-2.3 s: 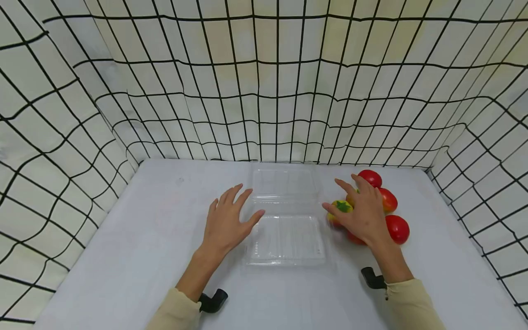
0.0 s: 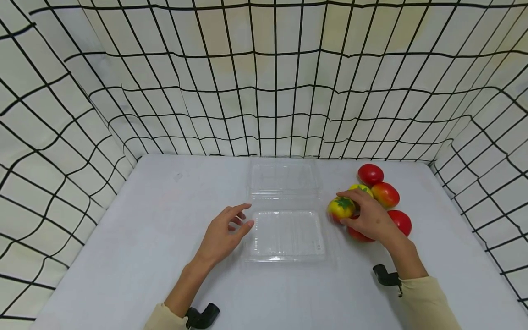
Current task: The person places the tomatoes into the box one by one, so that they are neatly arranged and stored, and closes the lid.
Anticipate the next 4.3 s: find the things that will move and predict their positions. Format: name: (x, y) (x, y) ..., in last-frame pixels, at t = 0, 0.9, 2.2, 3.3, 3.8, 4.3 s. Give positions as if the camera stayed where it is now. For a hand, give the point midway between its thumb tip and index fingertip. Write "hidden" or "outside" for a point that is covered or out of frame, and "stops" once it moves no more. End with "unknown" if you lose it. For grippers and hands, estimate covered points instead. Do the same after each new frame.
red and yellow tomato with green stem: (341, 209) (342, 207) (336, 194) (315, 196) (304, 199) (298, 200)
right hand: (329, 208) (330, 208) (327, 192) (304, 194) (294, 197) (289, 198)

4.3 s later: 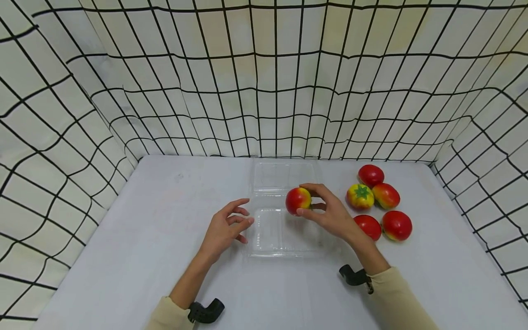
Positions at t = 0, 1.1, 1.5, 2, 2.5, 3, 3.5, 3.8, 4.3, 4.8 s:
red and yellow tomato with green stem: (299, 201) (285, 209) (281, 210) (276, 212) (273, 212) (271, 213) (268, 213) stops
right hand: (289, 199) (274, 208) (271, 207) (266, 210) (264, 209) (262, 209) (259, 210) stops

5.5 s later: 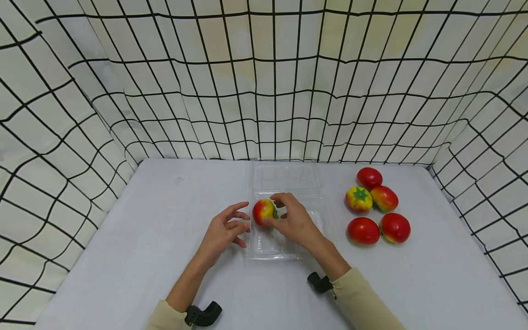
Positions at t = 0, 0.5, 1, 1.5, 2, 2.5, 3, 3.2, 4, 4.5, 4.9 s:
right hand: (257, 210) (269, 204) (281, 201) (293, 200) (304, 202) (313, 202) (319, 203) (321, 204) (332, 207) (337, 210) (342, 216)

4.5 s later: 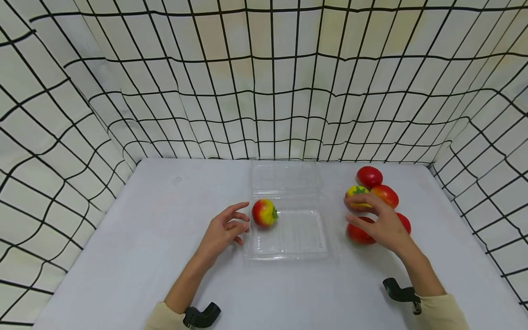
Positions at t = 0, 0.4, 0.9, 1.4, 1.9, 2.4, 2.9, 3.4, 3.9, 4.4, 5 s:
red and yellow tomato with green stem: (362, 231) (362, 231) (362, 231) (359, 229) (356, 228) (350, 220) (350, 213) (347, 208) (343, 205) (336, 204) (326, 203)
right hand: (337, 209) (342, 215) (344, 221) (342, 227) (341, 228) (335, 218) (337, 210) (335, 206) (329, 201) (322, 201) (312, 201)

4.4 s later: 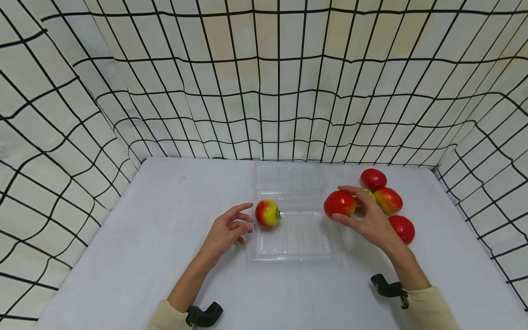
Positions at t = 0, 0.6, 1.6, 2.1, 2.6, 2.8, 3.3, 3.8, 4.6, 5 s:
red and yellow tomato with green stem: (340, 205) (330, 204) (316, 206) (310, 208) (301, 210) (300, 211) (294, 213) stops
right hand: (326, 202) (316, 202) (302, 205) (298, 206) (289, 208) (288, 208) (283, 209) stops

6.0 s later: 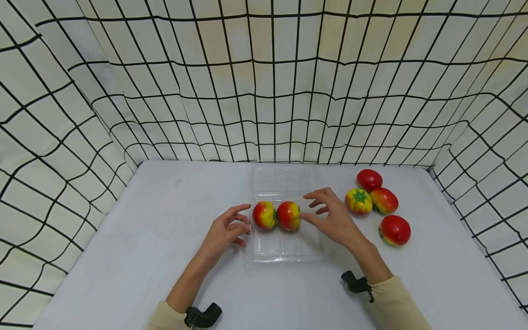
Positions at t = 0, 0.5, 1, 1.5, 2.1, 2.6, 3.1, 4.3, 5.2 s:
right hand: (291, 207) (303, 205) (315, 205) (329, 203) (342, 205) (351, 205) (360, 207) (370, 217) (377, 225)

